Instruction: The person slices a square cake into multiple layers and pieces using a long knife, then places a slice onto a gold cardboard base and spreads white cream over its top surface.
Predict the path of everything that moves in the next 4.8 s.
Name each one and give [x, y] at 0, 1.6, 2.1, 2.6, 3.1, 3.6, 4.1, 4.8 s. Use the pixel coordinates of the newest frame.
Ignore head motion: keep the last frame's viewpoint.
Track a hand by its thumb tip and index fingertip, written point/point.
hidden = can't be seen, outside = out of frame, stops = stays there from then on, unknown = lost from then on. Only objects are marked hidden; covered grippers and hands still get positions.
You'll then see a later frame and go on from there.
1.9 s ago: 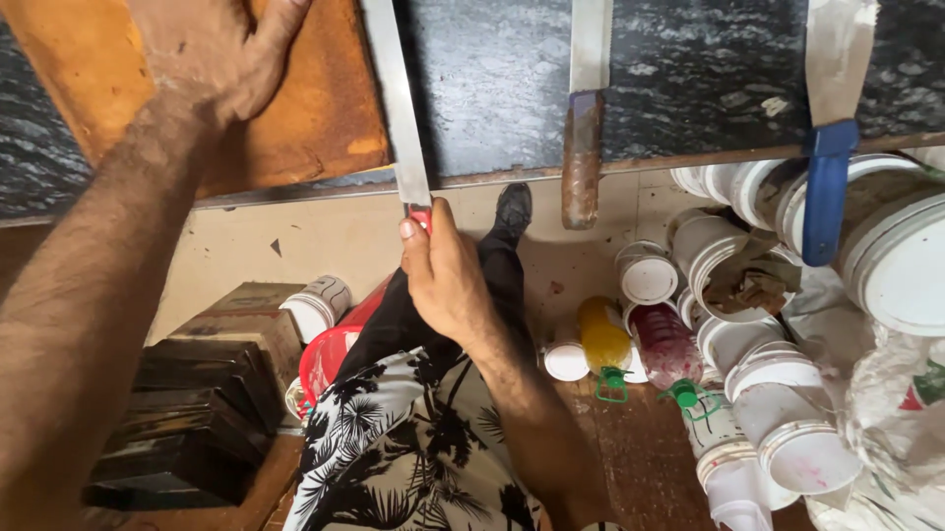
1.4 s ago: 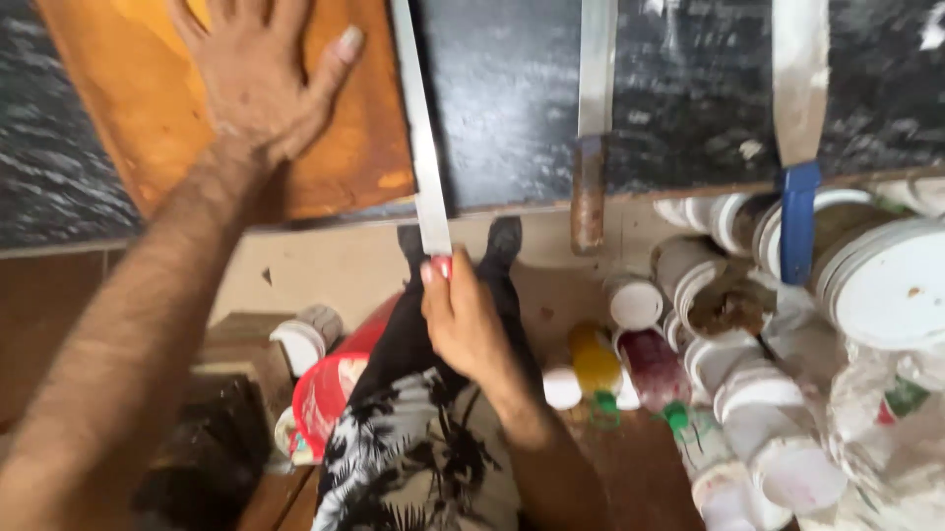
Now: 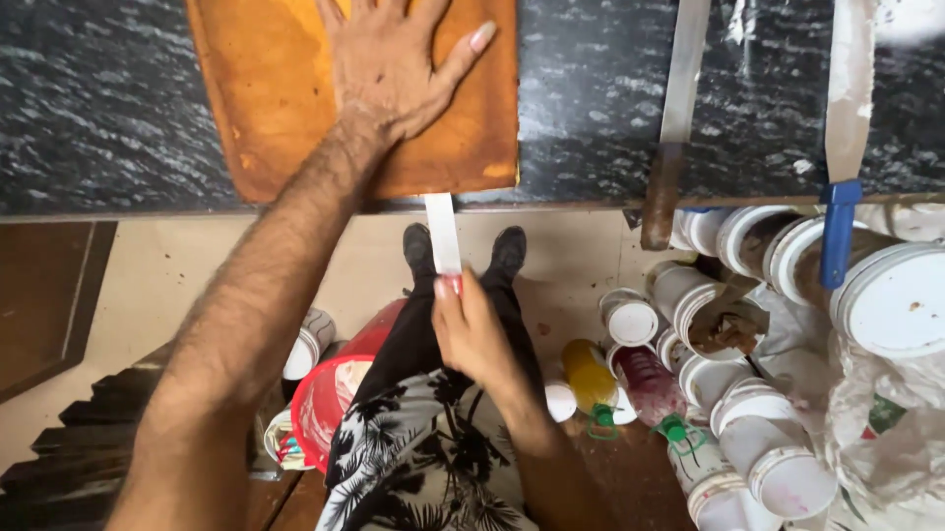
long red-handled knife: [440, 221] [386, 223] [371, 213] [363, 223] [354, 220] [357, 232] [361, 237] outside
right hand: [436, 271]/[432, 280] [353, 283]/[348, 291] [312, 245]/[317, 254] [305, 267]/[308, 277] [287, 255]/[289, 265] [290, 303]/[286, 286] [279, 286]/[280, 289] outside

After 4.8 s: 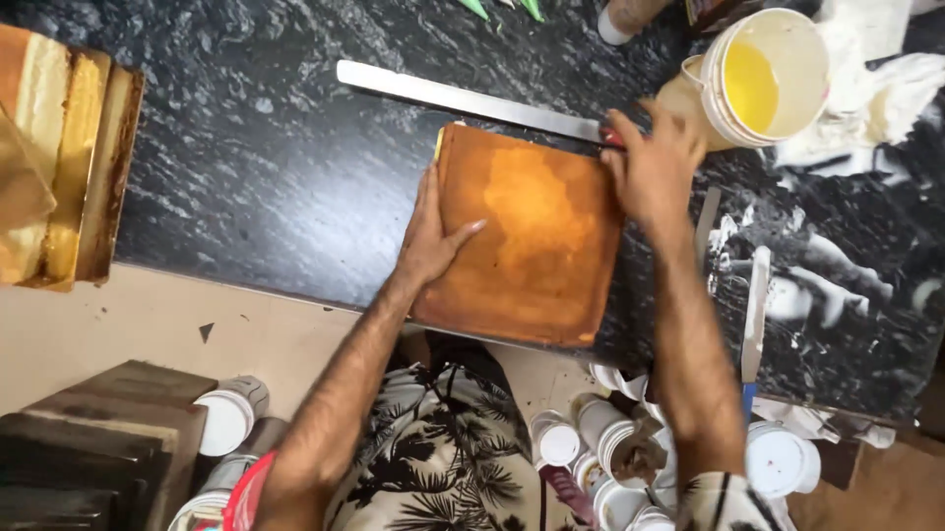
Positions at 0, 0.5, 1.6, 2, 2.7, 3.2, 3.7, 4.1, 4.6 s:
brown-crusted square cake layer: [517, 236] [519, 232] [476, 251] stops
long red-handled knife: [487, 106] [480, 96] [480, 96] [480, 96] [594, 68] [599, 78] [637, 92] stops
blue-handled palette knife: [754, 332] [754, 332] [754, 332] [757, 332] [893, 160] [874, 294] [720, 331] [812, 348] [844, 208]
white bucket of yellow syrup: [750, 86] [750, 86] [750, 86] [750, 86] [750, 86] [750, 86] [744, 90] [753, 95] [792, 147]
left hand: [482, 225]/[432, 162] [455, 207]/[415, 154] [591, 236]/[580, 170] [537, 116]/[498, 104] [610, 144]/[617, 100] [568, 98]/[558, 72] [721, 91]/[677, 70] [723, 110]/[694, 70] [732, 174]/[714, 117]
right hand: [610, 148]/[618, 111] [584, 246]/[582, 230] [631, 296]/[681, 285] [746, 385]/[779, 362] [919, 186]/[928, 149] [859, 344]/[882, 320] [707, 381]/[720, 360] [832, 405]/[817, 385] [878, 212]/[860, 194]

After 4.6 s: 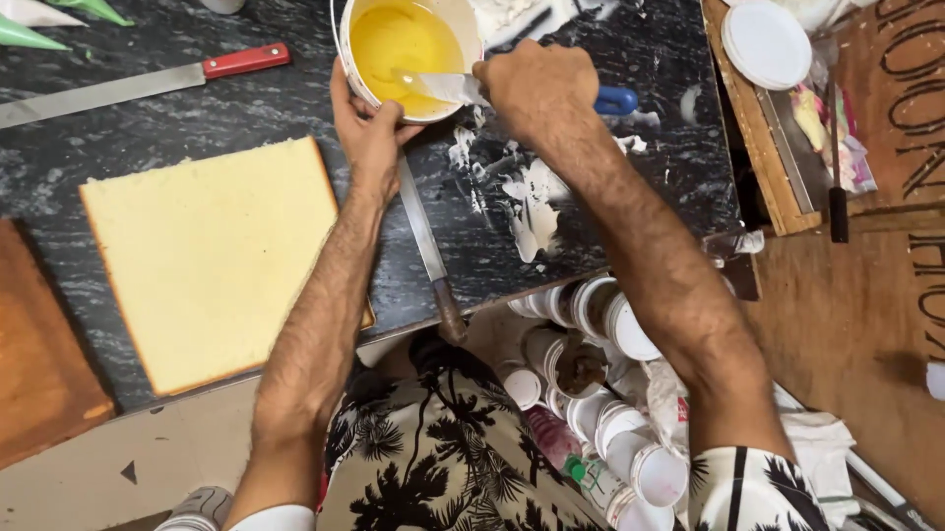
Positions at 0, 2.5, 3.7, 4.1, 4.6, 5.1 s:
wooden-handled knife: [425, 239] [173, 118] [164, 112] stops
blue-handled palette knife: [495, 91] [558, 234] [529, 234] [507, 237] [675, 235] [455, 267]
left hand: [394, 106]/[341, 57] [173, 171]/[136, 134] [151, 400]/[77, 328] [181, 398]/[127, 322] [167, 410]/[132, 330] [167, 387]/[133, 333]
right hand: [495, 87]/[478, 75] [570, 252]/[568, 241] [543, 268]/[545, 262] [534, 256]/[533, 229] [670, 270]/[685, 247] [467, 292]/[475, 264]

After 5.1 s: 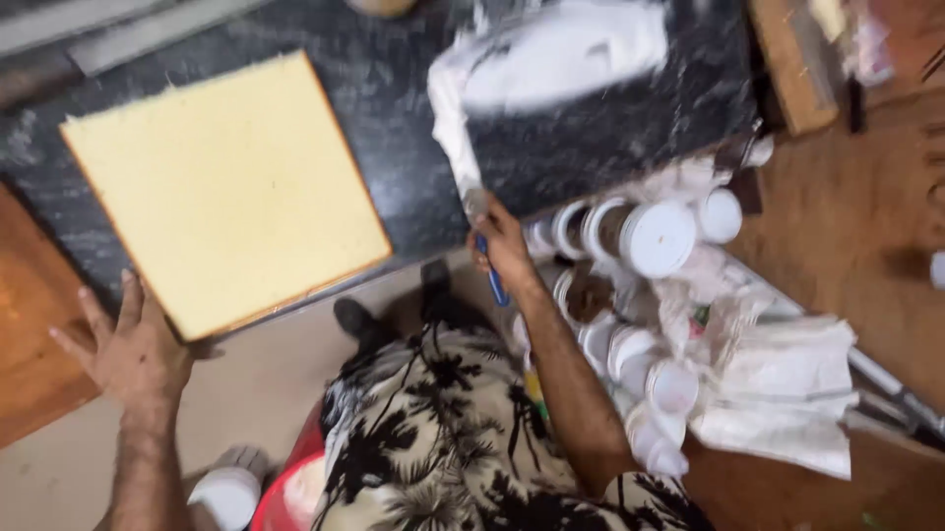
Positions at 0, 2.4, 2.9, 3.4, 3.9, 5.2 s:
blue-handled palette knife: [470, 184] [642, 146] [520, 225] [316, 181] [289, 190] [266, 230]
right hand: [480, 216]/[485, 188] [641, 207]/[637, 185] [532, 265]/[529, 238] [351, 238]/[331, 198] [317, 247]/[300, 209] [308, 279]/[293, 249]

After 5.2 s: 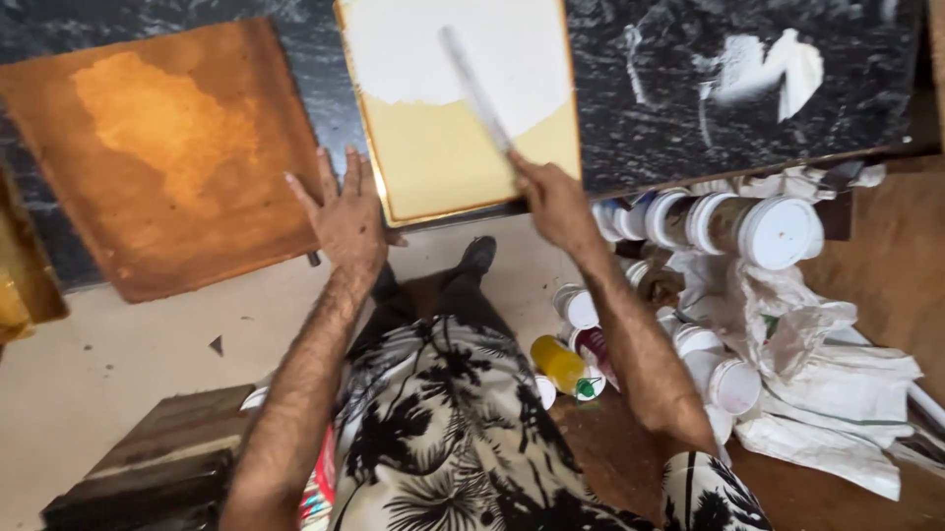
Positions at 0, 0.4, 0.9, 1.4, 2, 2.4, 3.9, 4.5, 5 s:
blue-handled palette knife: [495, 125] [526, 184] [801, 106] [568, 175] [437, 192] [548, 178] [451, 258] [529, 89] [536, 160]
left hand: [399, 247]/[363, 156] [379, 230]/[357, 158] [387, 240]/[355, 160] [395, 244]/[353, 156] [359, 252]/[293, 153] stops
right hand: [520, 180]/[511, 150] [568, 249]/[560, 219] [780, 144]/[787, 124] [597, 226]/[594, 197] [467, 250]/[465, 216] [560, 242]/[561, 212] [495, 293]/[478, 267] [546, 133]/[540, 101] [550, 227]/[546, 196]

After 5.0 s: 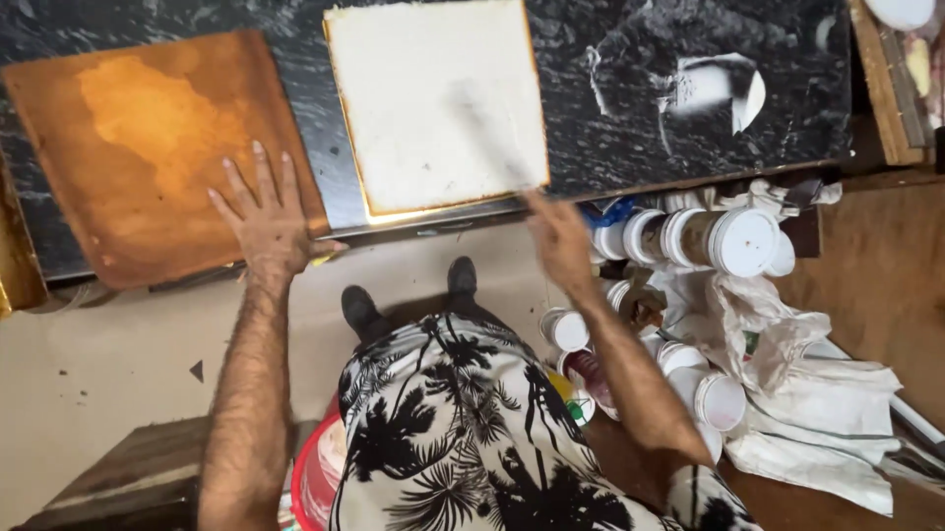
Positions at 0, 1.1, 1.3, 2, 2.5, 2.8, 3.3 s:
brown-crusted square cake layer: [165, 150] [203, 156] [201, 163] [460, 67] [454, 68] [452, 74] [440, 81]
blue-handled palette knife: [509, 162] [601, 32] stops
left hand: [345, 254]/[281, 157] [98, 162]/[43, 174] [79, 164]/[66, 171] [361, 102]/[343, 76] [384, 96]/[365, 78] [386, 103]/[365, 97] [398, 181]/[361, 170]
right hand: [525, 227]/[521, 198] [273, 150]/[302, 113] [238, 132]/[262, 127] [531, 83]/[536, 38] [521, 74]/[517, 31] [523, 68]/[537, 35] [540, 133]/[571, 106]

